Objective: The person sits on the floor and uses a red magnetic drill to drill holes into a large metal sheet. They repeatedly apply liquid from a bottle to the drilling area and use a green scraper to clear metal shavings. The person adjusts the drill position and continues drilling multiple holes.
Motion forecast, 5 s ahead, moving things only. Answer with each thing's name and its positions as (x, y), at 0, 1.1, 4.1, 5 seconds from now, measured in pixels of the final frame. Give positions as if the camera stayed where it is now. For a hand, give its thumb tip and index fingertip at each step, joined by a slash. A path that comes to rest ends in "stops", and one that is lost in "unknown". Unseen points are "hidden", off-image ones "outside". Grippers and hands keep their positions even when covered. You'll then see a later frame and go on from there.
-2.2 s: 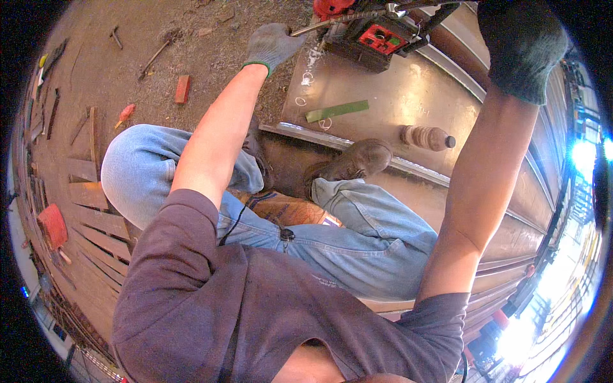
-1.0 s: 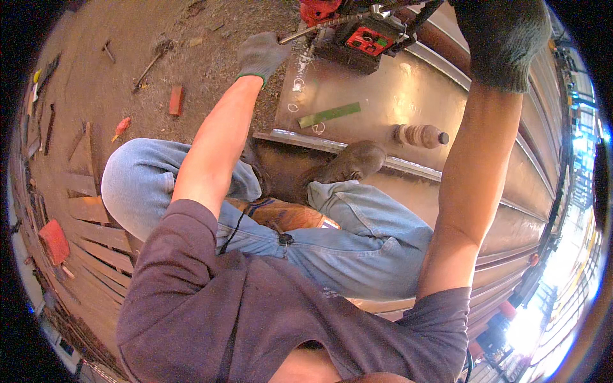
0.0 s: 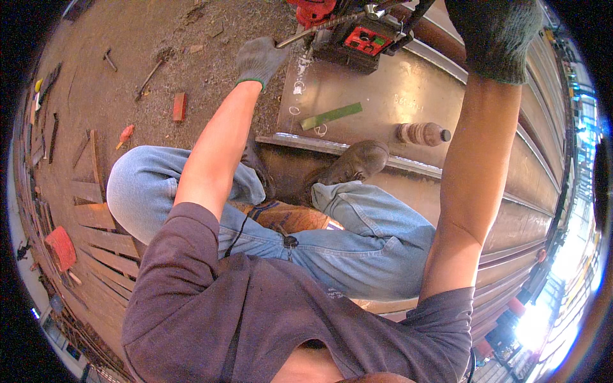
magnetic drill's metal feed handle: (352, 15) (353, 17) (297, 34) (334, 26)

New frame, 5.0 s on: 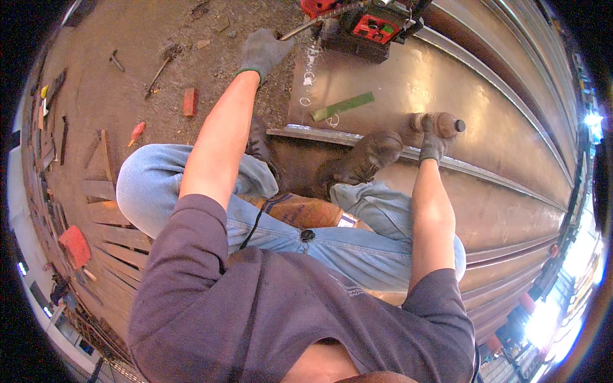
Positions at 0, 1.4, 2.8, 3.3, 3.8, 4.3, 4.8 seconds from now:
plastic bottle with dark cap: (439, 124) (301, 125) (310, 121) stops
magnetic drill's metal feed handle: (343, 10) (324, 15) (339, 9) (357, 5) stops
right hand: (425, 115)/(450, 126) (313, 87)/(297, 100) (312, 88)/(301, 97) (312, 90)/(300, 97) (318, 85)/(298, 101) (314, 87)/(300, 96) (313, 89)/(301, 98)

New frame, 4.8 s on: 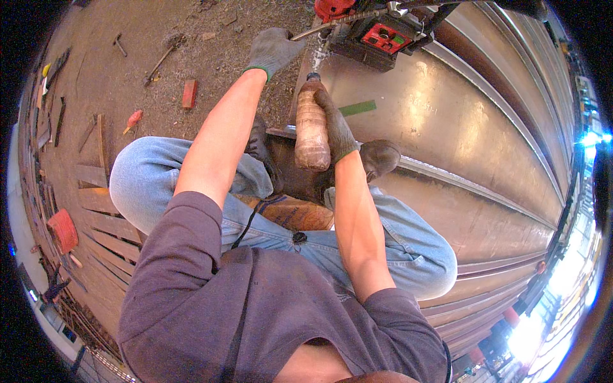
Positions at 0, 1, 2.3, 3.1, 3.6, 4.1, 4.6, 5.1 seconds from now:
plastic bottle with dark cap: (311, 124) (348, 123) (316, 127) stops
magnetic drill's metal feed handle: (370, 13) (381, 10) (370, 15) (366, 14) (359, 17) (350, 16) stops
left hand: (303, 42)/(287, 43) (286, 18)/(265, 12) (305, 44)/(287, 43) (304, 44)/(285, 45) stops
right hand: (318, 93)/(305, 101) (359, 107)/(368, 106) (322, 94)/(308, 102) (318, 95)/(306, 104) (320, 95)/(307, 103) (324, 91)/(304, 104) (318, 94)/(306, 102) (317, 94)/(305, 102)

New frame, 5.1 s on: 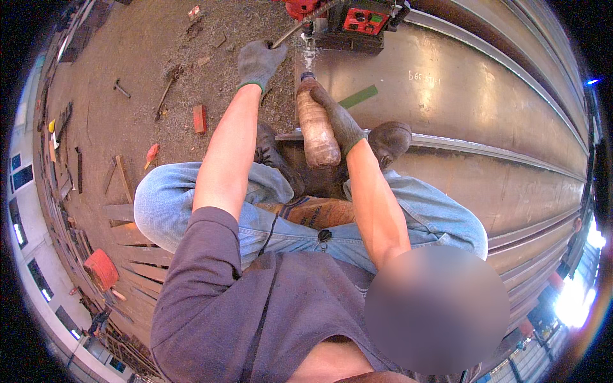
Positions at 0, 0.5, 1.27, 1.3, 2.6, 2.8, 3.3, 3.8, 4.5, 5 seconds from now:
magnetic drill's metal feed handle: (322, 9) (330, 7) (316, 17) (316, 17) (319, 10) (316, 11) (322, 10) (329, 7) (330, 7) (342, 1)
right hand: (312, 91)/(304, 102) (311, 111)/(319, 106) (319, 105)/(314, 113) (320, 104)/(314, 113) (316, 103)/(316, 109) (314, 106)/(314, 109) (310, 110)/(316, 108) (318, 105)/(318, 109) stops

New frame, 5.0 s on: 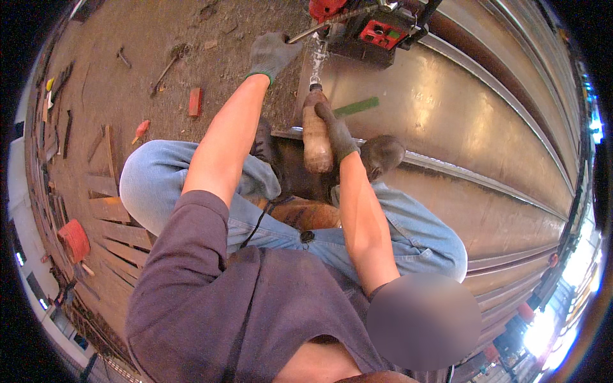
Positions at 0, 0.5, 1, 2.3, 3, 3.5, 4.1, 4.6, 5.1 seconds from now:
plastic bottle with dark cap: (316, 130) (316, 131) (322, 123) hidden (433, 133) stops
magnetic drill's metal feed handle: (362, 11) (367, 9) (365, 10) (398, 11) (410, 19) (413, 26) (417, 28) stops
left hand: (301, 44)/(285, 45) (300, 45)/(282, 48) (302, 43)/(287, 47) (529, 114)/(519, 104) (386, 59)/(385, 62) (389, 43)/(392, 48) (387, 42)/(393, 49) (383, 50)/(390, 58) (390, 44)/(394, 53)
right hand: (318, 106)/(313, 115) (317, 106)/(312, 114) (336, 100)/(335, 104) (474, 121)/(480, 123) (484, 80)/(476, 78) (480, 83)/(471, 83) stops

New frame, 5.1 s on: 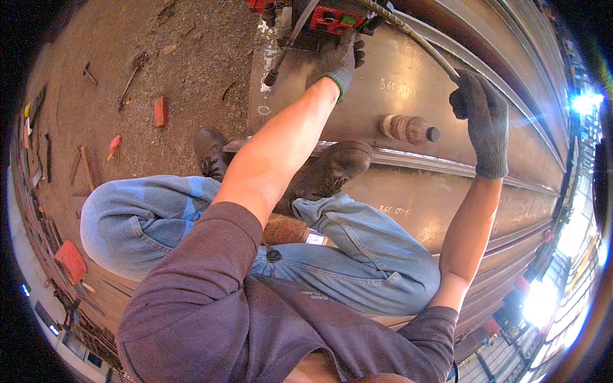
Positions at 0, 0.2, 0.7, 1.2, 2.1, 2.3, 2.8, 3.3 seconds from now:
magnetic drill's metal feed handle: (380, 11) (380, 11) outside outside (443, 39) (456, 50) stops
left hand: (351, 29)/(358, 39) (347, 27)/(356, 38) (346, 82)/(353, 93) (275, 155)/(275, 146) (240, 29)/(271, 31) (239, 22)/(278, 27) (253, 25)/(267, 20) (250, 32)/(274, 26)
right hand: (466, 78)/(454, 74) (466, 78)/(454, 73) (430, 64)/(441, 60) (403, 68)/(418, 77) (440, 94)/(446, 97) (446, 102)/(452, 106) (444, 97)/(452, 104) (445, 96)/(452, 104)

